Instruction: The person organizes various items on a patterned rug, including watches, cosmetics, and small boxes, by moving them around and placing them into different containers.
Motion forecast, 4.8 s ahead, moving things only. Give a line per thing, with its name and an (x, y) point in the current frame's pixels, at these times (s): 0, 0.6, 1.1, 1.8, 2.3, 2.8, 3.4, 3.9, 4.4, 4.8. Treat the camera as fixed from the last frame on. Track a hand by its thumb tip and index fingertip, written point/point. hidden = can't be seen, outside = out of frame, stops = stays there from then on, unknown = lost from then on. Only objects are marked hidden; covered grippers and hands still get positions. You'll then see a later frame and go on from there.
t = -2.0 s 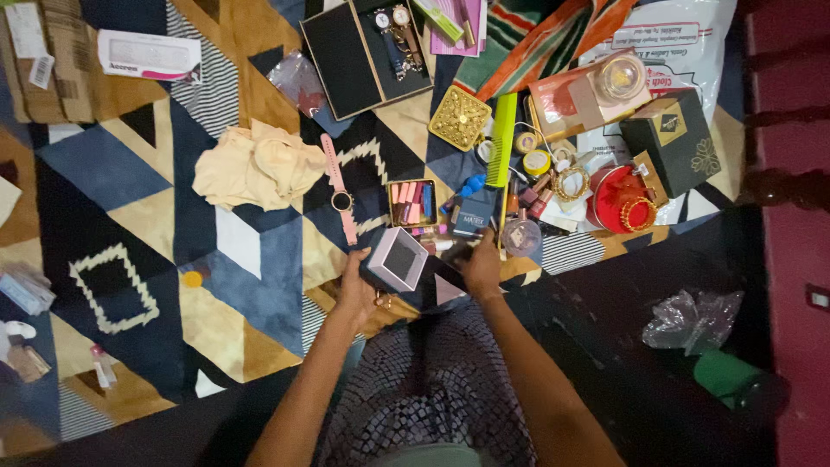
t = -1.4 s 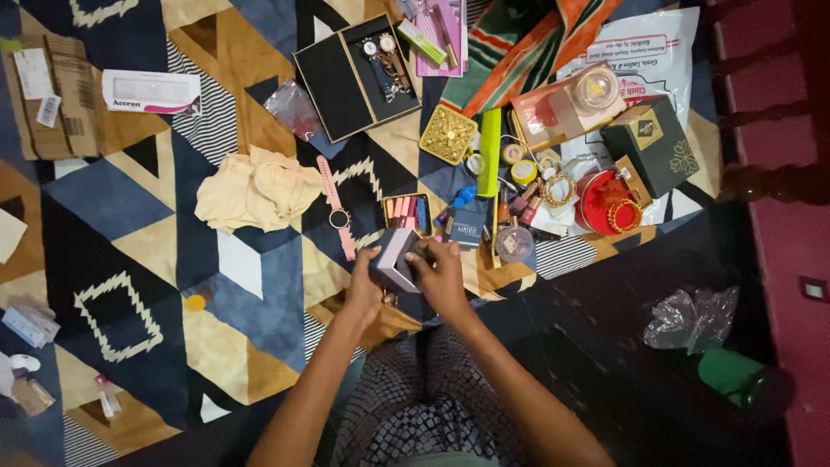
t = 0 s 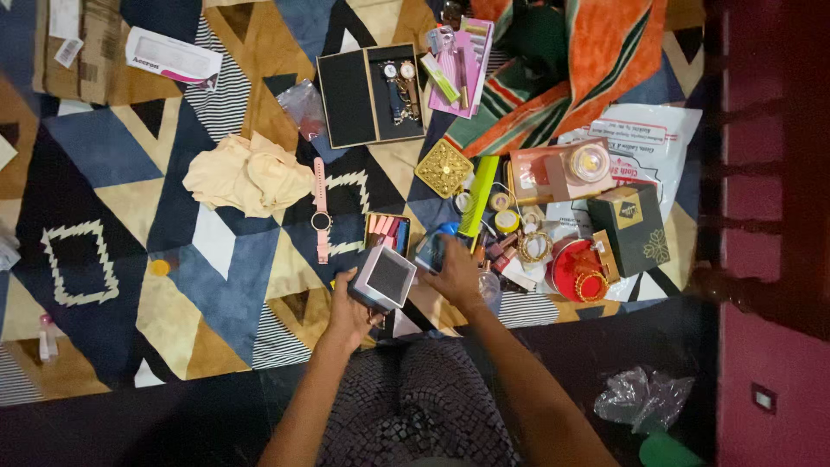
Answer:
blue Matrix box lid: (432, 252) (390, 265) (377, 249) (250, 260) (256, 265) stops
small white-rimmed watch box base: (385, 278) (368, 272) (356, 260) hidden hidden hidden hidden hidden hidden hidden
metal bracelet watch: (376, 318) (369, 308) hidden hidden hidden hidden (359, 130) (379, 118) (375, 98) (370, 88)
left hand: (349, 270)/(378, 274) (349, 258)/(373, 268) (351, 244)/(358, 258) (245, 268)/(253, 281) (225, 275)/(229, 280) (246, 200)/(249, 199) (359, 146)/(353, 132) (384, 146)/(380, 135) (372, 180)/(374, 174) (376, 183)/(379, 181)
right hand: (425, 277)/(442, 237) (386, 294)/(401, 234) (373, 279)/(387, 220) (366, 251)/(360, 234) (377, 128)/(393, 126) (387, 131)/(398, 132) (354, 134)/(355, 117) (376, 107)/(376, 102) (370, 87)/(369, 79) (369, 87)/(369, 71)

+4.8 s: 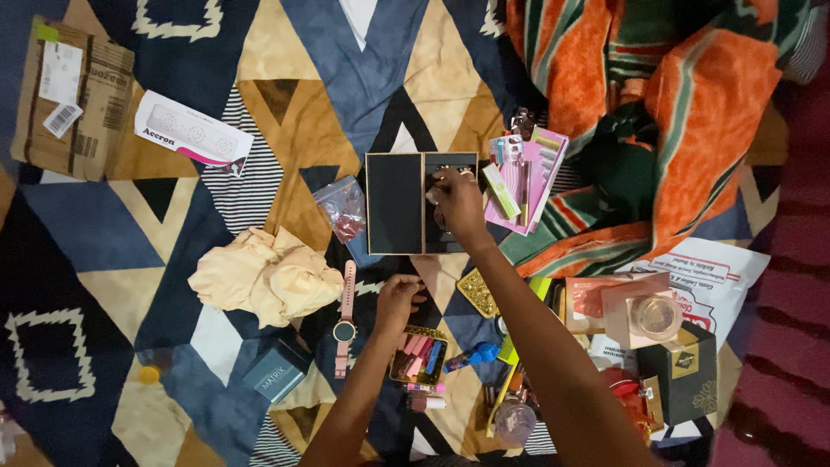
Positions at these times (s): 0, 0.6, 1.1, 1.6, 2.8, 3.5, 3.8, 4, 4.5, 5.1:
pink strap smartwatch: (344, 331) (344, 331) (344, 331) (354, 335) (478, 228) (455, 192) (453, 193) (455, 193) (467, 188) (469, 186)
left hand: (416, 285)/(418, 281) (381, 301)/(383, 299) (346, 351)/(327, 334) (352, 348)/(343, 343) (394, 375)/(356, 308) (391, 365)/(355, 306) (393, 359)/(356, 304) (384, 369)/(354, 307) (384, 367)/(354, 307) (391, 364)/(355, 306)
right hand: (433, 194)/(437, 178) (489, 281)/(483, 270) (453, 385)/(456, 364) (458, 409)/(460, 386) (474, 225)/(474, 207) (462, 199)/(470, 188) (459, 201)/(472, 199) (447, 214)/(466, 205) (465, 208)/(467, 208) (441, 199)/(458, 178)

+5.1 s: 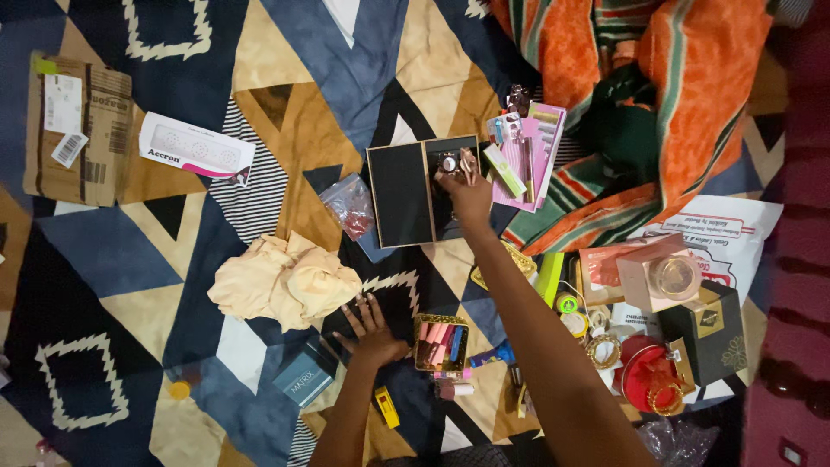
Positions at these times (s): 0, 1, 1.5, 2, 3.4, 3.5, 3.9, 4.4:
pink strap smartwatch: (467, 162) (469, 161) (466, 169) (458, 182) (501, 182) (498, 183) (479, 167) (494, 158)
left hand: (410, 347)/(367, 296) (411, 345)/(368, 294) (417, 346)/(368, 294) (413, 344)/(366, 295) (416, 335)/(367, 295) (414, 340)/(367, 295) (417, 340)/(367, 295) (421, 335)/(368, 295)
right hand: (440, 178)/(455, 155) (450, 166)/(455, 147) (443, 192)/(455, 189) (442, 208)/(451, 194) (488, 190)/(498, 195) (486, 192)/(495, 199) (457, 183)/(475, 183) (464, 178)/(482, 167)

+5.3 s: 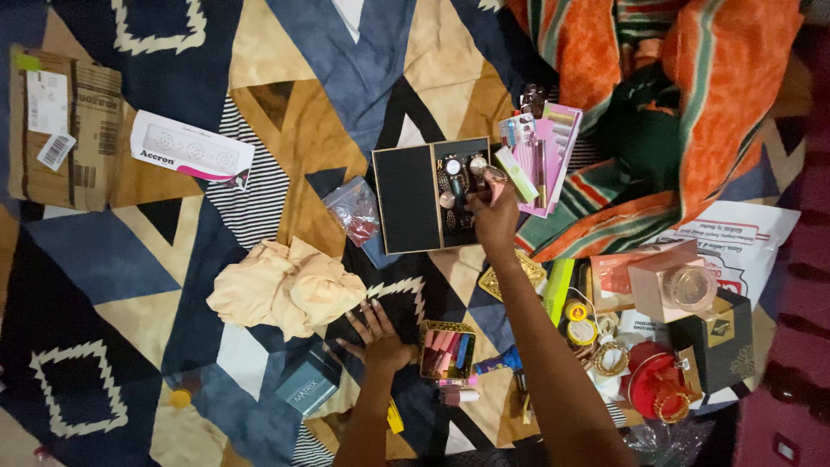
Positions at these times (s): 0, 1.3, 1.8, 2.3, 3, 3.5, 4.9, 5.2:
pink strap smartwatch: (494, 176) (465, 175) (466, 184) (457, 181) (454, 181) (442, 193) stops
left hand: (420, 344)/(371, 302) (421, 339)/(370, 298) (426, 333)/(368, 298) (421, 335)/(369, 299) (423, 337)/(366, 300) (409, 347)/(361, 302) (363, 242)/(363, 244) (364, 241)/(361, 243)
right hand: (472, 197)/(486, 179) (466, 183)/(463, 181) (469, 197)/(481, 193) (463, 195)/(469, 194) (458, 201)/(466, 196) (443, 271)/(456, 242) (462, 464)/(464, 453) (463, 458)/(462, 449)

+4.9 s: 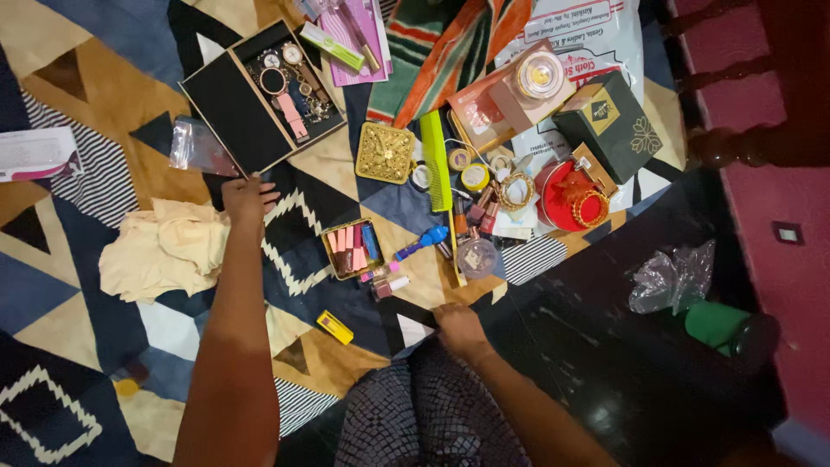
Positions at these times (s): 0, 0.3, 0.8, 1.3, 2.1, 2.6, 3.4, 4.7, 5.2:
dark hinged Happy Birthday box: (265, 100) (267, 98) (262, 96) (259, 97) (281, 71) (283, 59) (251, 135) (245, 381) (196, 444)
clear plastic pouch with red items: (202, 147) (202, 147) (201, 157) (196, 146) (190, 162) stops
left hand: (257, 175)/(262, 180) (256, 173)/(258, 179) (257, 160)/(249, 172) (247, 159)/(235, 156) (354, 115)/(316, 89) (344, 100)/(263, 67) (316, 177)/(230, 150) (278, 387)/(273, 367) (237, 450)/(253, 426)
right hand: (442, 329)/(440, 320) (441, 325)/(437, 317) (443, 330)/(437, 316) (451, 323)/(443, 319) (448, 319)/(444, 318) (444, 314)/(445, 316) (448, 316)/(452, 314) (282, 309)/(284, 293) (304, 338)/(303, 315)

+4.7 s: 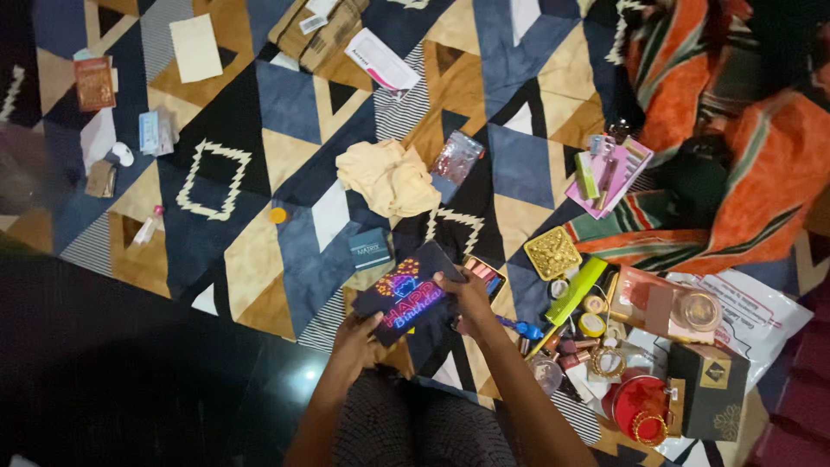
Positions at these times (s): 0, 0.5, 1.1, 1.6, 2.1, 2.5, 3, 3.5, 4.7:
dark hinged Happy Birthday box: (409, 292) (298, 301) (295, 285) (269, 262) stops
gold tin of lipsticks: (482, 278) (482, 278) (496, 289) (464, 278) (452, 272) (459, 271) (453, 267) (449, 270) (458, 264)
pink box with round glass top: (685, 311) (685, 311) (685, 311) (685, 311) (685, 311) (685, 311) (685, 311) (685, 311) (726, 307)
left hand: (380, 317)/(379, 303) (284, 331)/(302, 328) (284, 304)/(282, 331) (336, 298)/(323, 308) (416, 293)/(416, 259) (449, 292)/(476, 249) (453, 287)/(463, 239) (446, 291)/(456, 240) (454, 285)/(464, 234)
right hand: (438, 276)/(439, 269) (397, 307)/(406, 294) (451, 307)/(471, 284) (446, 296)/(483, 281) (466, 329)/(485, 304) (496, 332)/(504, 314) (589, 354)/(609, 342) (631, 320)/(680, 328) (701, 301)/(770, 309)

